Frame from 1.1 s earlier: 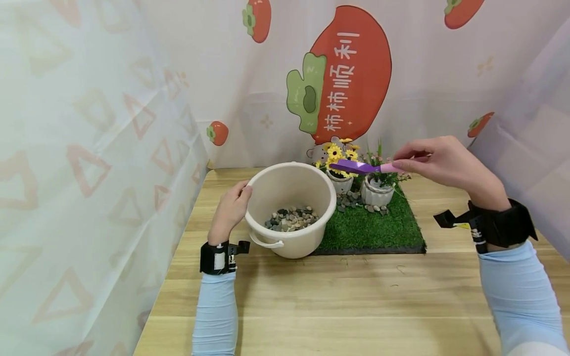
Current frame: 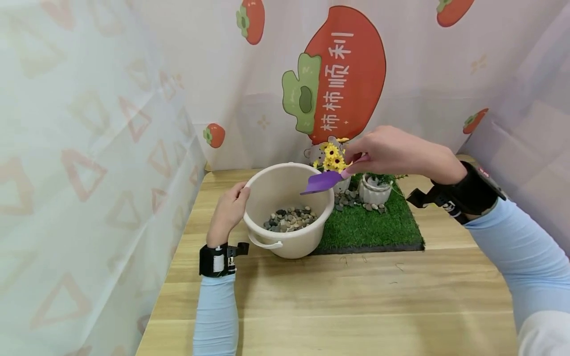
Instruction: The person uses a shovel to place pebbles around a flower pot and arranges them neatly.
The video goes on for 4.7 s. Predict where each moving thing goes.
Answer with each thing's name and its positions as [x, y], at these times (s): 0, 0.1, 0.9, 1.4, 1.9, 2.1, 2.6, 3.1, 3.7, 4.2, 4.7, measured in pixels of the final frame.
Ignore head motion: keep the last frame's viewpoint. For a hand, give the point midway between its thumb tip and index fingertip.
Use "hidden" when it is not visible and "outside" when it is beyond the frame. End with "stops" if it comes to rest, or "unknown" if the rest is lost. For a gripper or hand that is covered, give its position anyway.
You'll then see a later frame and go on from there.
purple shovel with pink handle: [341, 176] [341, 176] [329, 180] [324, 189] [319, 199] [317, 201] [314, 204] [315, 207] [314, 212] stops
right hand: [347, 174] [345, 174] [330, 179] [323, 185] [317, 192] [312, 193] [303, 190] [300, 189] [298, 195] [298, 195] [302, 191]

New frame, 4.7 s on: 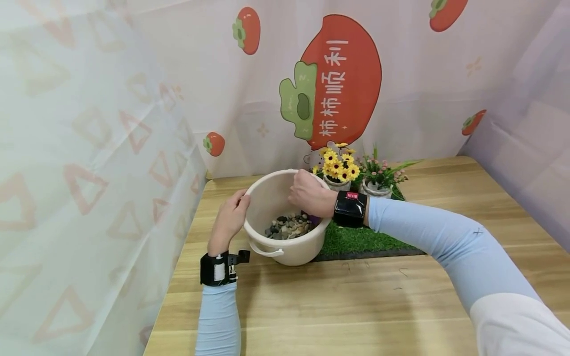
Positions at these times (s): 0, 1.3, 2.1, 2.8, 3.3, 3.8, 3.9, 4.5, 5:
purple shovel with pink handle: [314, 220] [308, 223] [304, 222] [298, 225] [294, 223] [293, 221] [292, 222] [291, 217] [288, 207]
scoopful of small pebbles: hidden hidden hidden hidden [270, 233] [268, 232] [269, 231] [266, 228] [258, 215]
right hand: [301, 196] [307, 215] [301, 207] [299, 225] [295, 226] [292, 222] [292, 222] [290, 221] [285, 209]

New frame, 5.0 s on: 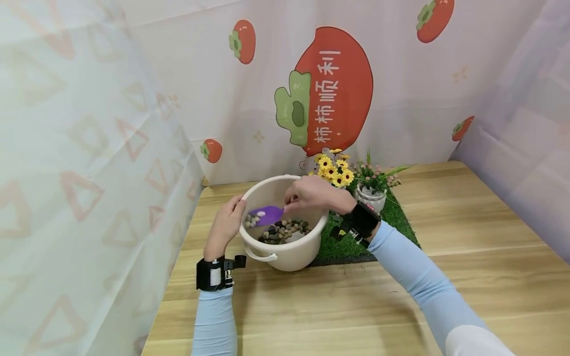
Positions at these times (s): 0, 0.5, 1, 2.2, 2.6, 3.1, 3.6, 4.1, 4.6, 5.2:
purple shovel with pink handle: [284, 211] [285, 205] [303, 191] [341, 181] [358, 182] [375, 186] [393, 197] [398, 208] [403, 221] [415, 221]
scoopful of small pebbles: [254, 219] [253, 211] [269, 193] [304, 180] [320, 180] [336, 185] [358, 193] [365, 203] [369, 213] [386, 210]
right hand: [281, 212] [283, 208] [300, 193] [340, 183] [357, 183] [375, 190] [393, 200] [397, 211] [403, 224] [417, 223]

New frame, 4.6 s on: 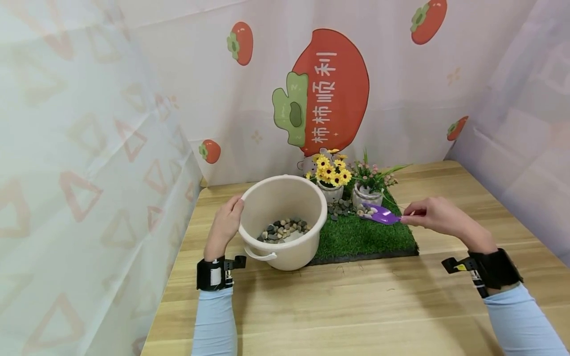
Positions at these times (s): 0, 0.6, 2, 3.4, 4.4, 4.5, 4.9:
purple shovel with pink handle: [400, 219] [412, 218] [421, 212] [421, 204] [432, 201] [432, 203] [437, 200]
scoopful of small pebbles: [367, 212] [383, 209] [392, 210] [384, 211] stops
right hand: [401, 222] [414, 221] [422, 216] [423, 207] [435, 205] stops

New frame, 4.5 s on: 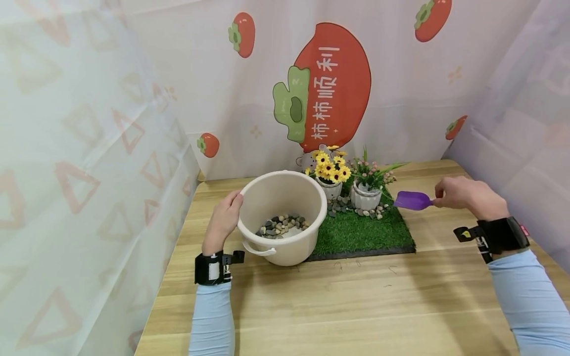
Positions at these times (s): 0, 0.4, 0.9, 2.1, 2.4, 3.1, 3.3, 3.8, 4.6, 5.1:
purple shovel with pink handle: [431, 202] [436, 199] [440, 192] [442, 194] [440, 199] [435, 206] [435, 206] [433, 211] stops
right hand: [435, 205] [438, 203] [442, 196] [444, 199] [440, 203] [437, 209] [437, 210] [434, 214] stops

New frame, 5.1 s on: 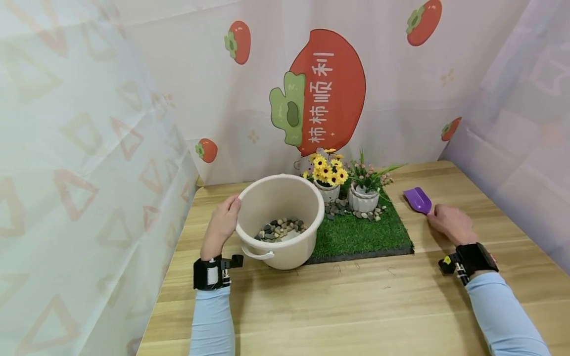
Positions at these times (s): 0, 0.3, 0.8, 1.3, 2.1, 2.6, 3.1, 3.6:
beige plastic bucket: [280, 222] [280, 222] [280, 222] [280, 222] [280, 222] [279, 221] [275, 218] [253, 206]
left hand: [236, 196] [234, 194] [234, 191] [229, 191] [233, 200] [233, 205] [229, 200] [205, 190]
right hand: [432, 219] [430, 211] [417, 186] [382, 182] [319, 193] [310, 198] [304, 186] [282, 175]

